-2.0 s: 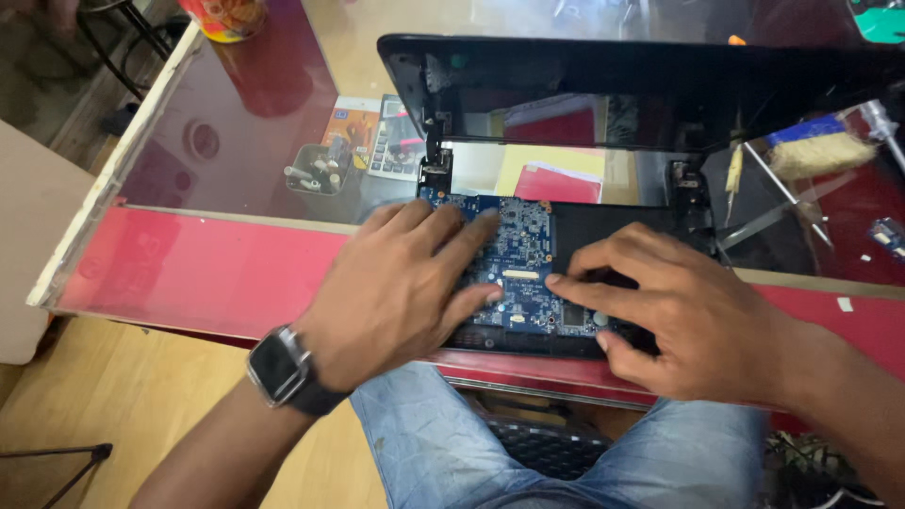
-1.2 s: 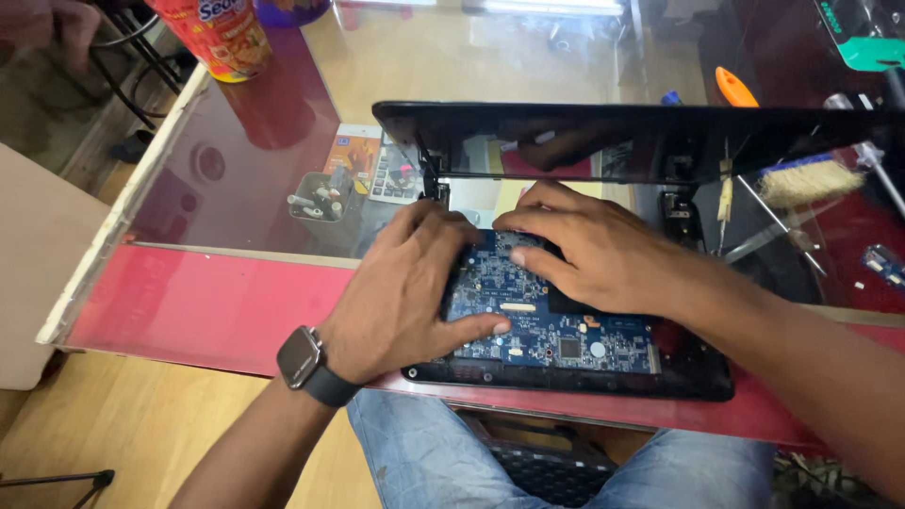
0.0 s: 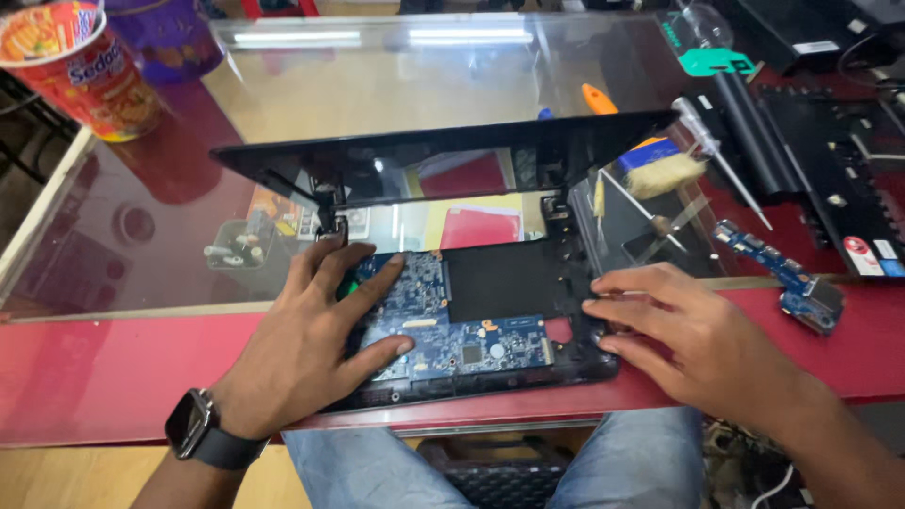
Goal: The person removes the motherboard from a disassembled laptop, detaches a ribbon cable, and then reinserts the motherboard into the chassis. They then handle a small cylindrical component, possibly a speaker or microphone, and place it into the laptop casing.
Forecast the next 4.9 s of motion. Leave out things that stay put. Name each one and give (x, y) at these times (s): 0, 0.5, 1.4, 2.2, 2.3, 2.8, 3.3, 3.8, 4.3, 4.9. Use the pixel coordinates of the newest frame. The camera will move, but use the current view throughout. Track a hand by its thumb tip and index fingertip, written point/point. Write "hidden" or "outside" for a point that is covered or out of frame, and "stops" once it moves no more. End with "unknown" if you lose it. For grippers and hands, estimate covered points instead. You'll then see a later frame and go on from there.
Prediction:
black opened laptop chassis with screen: (455, 254) (451, 253) (451, 249) (466, 295) (495, 318) (465, 295) (431, 238) (437, 218) (464, 184) (463, 186)
blue motherboard with green fan: (419, 321) (425, 320) (421, 317) (438, 318) (446, 327) (428, 312) (419, 294) (421, 286) (481, 270) (490, 287)
left hand: (407, 343)/(398, 261) (416, 341)/(407, 309) (405, 414)/(394, 329) (444, 367)/(405, 320) (442, 359)/(405, 319) (431, 362)/(395, 313) (430, 365)/(389, 298) (357, 333)/(340, 287) (520, 307)/(493, 208) (511, 345)/(520, 213)
right hand: (608, 340)/(587, 309) (624, 339)/(610, 297) (707, 322)/(698, 318) (715, 278)/(707, 306) (723, 278)/(713, 305) (745, 258)/(751, 298) (730, 275)/(717, 313) (676, 304)/(683, 300) (661, 313)/(670, 282) (676, 287)/(677, 297)

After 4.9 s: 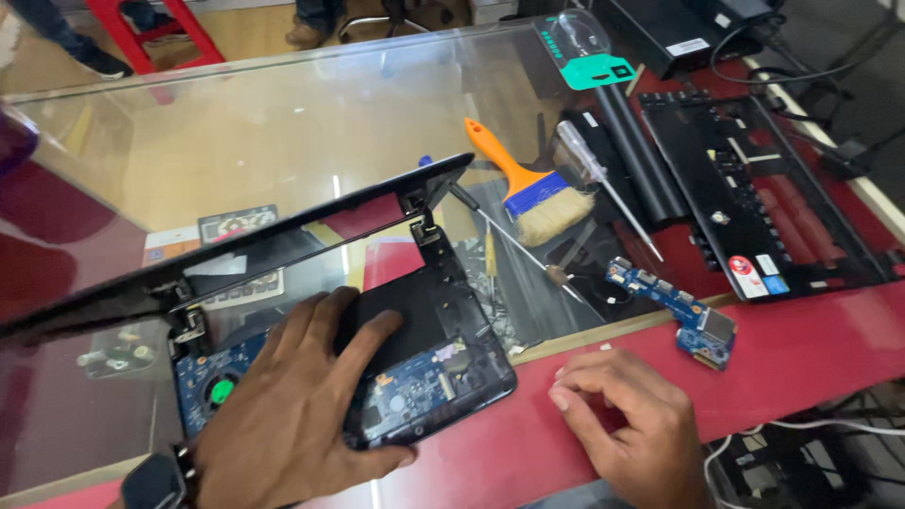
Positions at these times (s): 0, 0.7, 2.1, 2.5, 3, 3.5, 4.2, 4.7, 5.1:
black opened laptop chassis with screen: (332, 294) (323, 322) stops
blue motherboard with green fan: (385, 393) (288, 386) (330, 424) stops
thin wire cable with white connectors: (518, 348) (518, 348) (438, 371) (358, 333) (363, 321) (371, 324) (347, 308) (351, 319) (352, 314)
left hand: (411, 462)/(395, 319) (412, 475)/(391, 410) (417, 346)/(430, 339) (351, 310)/(374, 295) (328, 324)/(372, 321) (385, 337)/(380, 281) (358, 319)/(365, 298) (368, 332)/(370, 305) (357, 325)/(374, 298)
right hand: (560, 386)/(563, 394) (561, 386)/(566, 360) (467, 430)/(452, 396) (527, 335)/(494, 323) (495, 294)/(488, 287) (396, 308)/(372, 299) (747, 256)/(734, 229) (781, 244)/(774, 215) (732, 213)/(724, 202)

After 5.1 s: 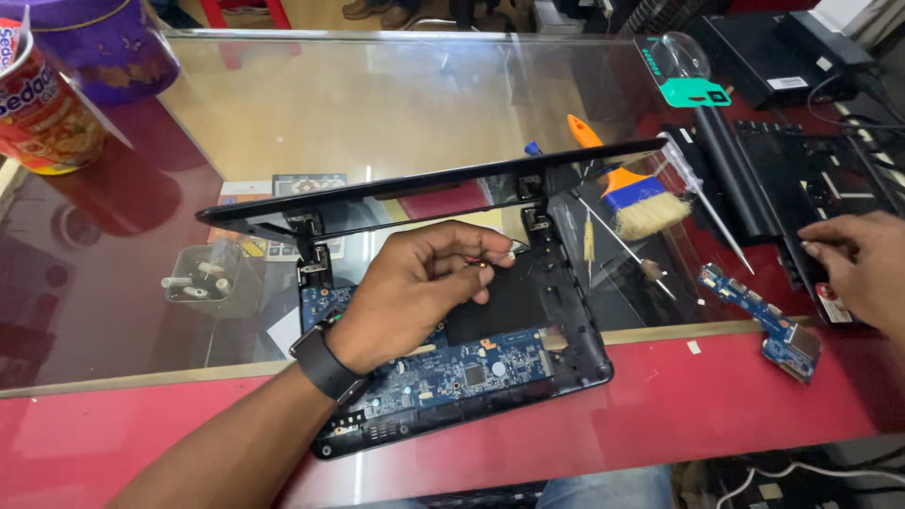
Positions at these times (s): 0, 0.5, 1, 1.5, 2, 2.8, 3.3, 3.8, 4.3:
thin wire cable with white connectors: (488, 260) (475, 300) (478, 286) (488, 297) (524, 313) (538, 338) (532, 320) (535, 323) (541, 322)
small round component with white socket: hidden hidden (638, 277) (594, 278) (578, 307) (579, 331) (575, 336) (582, 338) (571, 330)
left hand: (487, 273)/(507, 251) (466, 272)/(516, 245) (496, 301)/(528, 261) (498, 296)/(529, 278) (515, 333)/(552, 291) (527, 345)/(555, 306) (515, 331)/(558, 300) (523, 334)/(565, 299) (532, 327)/(545, 315)
right hand: (809, 245)/(802, 234) (823, 240)/(823, 232) (652, 296)/(649, 272) (598, 296)/(603, 270) (590, 320)/(587, 297) (590, 345)/(589, 322) (586, 353)/(587, 325) (588, 359)/(597, 334) (571, 349)/(585, 327)

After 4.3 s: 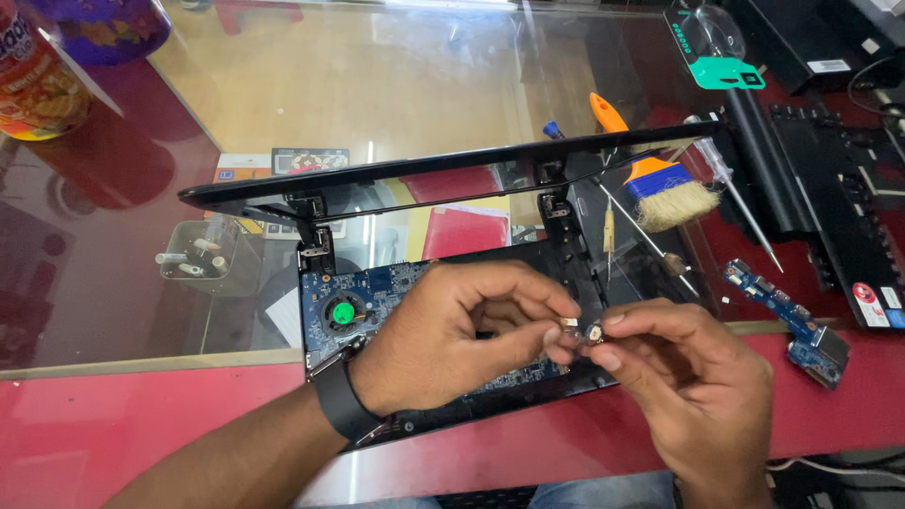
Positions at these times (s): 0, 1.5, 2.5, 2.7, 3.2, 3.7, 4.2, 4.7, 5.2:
thin wire cable with white connectors: (568, 327) (561, 315) (566, 330) (565, 331) (573, 344) (568, 333) (566, 328) (567, 341) (561, 341)
small round component with white socket: (595, 332) (594, 332) (653, 392) (647, 386) (617, 356) (606, 350) (602, 346) (599, 349) (596, 358)
left hand: (558, 331)/(574, 319) (548, 319)/(562, 302) (564, 364)/(590, 302) (562, 354)/(590, 302) (566, 348)/(578, 331) (565, 334)/(573, 328) (562, 335)/(573, 332) (556, 333)/(572, 331) (556, 336)/(560, 331)
right hand: (594, 353)/(612, 330) (596, 353)/(614, 328) (643, 403)/(659, 373) (640, 396)/(654, 370) (627, 377)/(626, 347) (606, 370)/(621, 344) (607, 366)/(616, 336) (600, 364)/(613, 344) (594, 369)/(616, 350)

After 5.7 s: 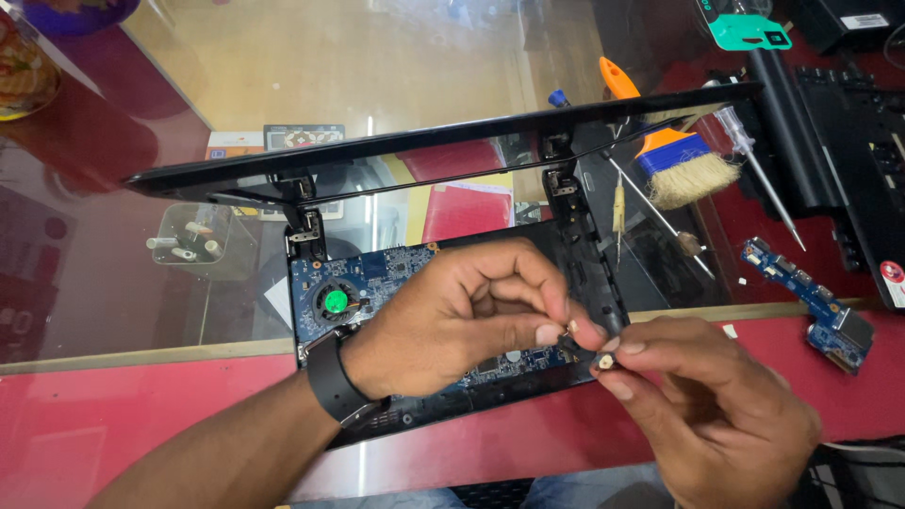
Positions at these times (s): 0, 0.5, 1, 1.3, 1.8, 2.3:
thin wire cable with white connectors: (570, 331) (578, 326) (567, 326) (569, 325) (565, 321) (552, 315)
small round component with white socket: (605, 361) (611, 336) (591, 317) (584, 316) (579, 318) (571, 316)
left hand: (562, 333)/(561, 319) (567, 328)/(569, 316) (562, 314)/(565, 312) (562, 313)/(568, 307) (564, 323)/(559, 308) (554, 314)/(541, 291)
right hand: (603, 369)/(629, 348) (611, 350)/(634, 332) (594, 323)/(611, 310) (588, 327)/(603, 309) (580, 326)/(598, 311) (571, 325)/(588, 309)

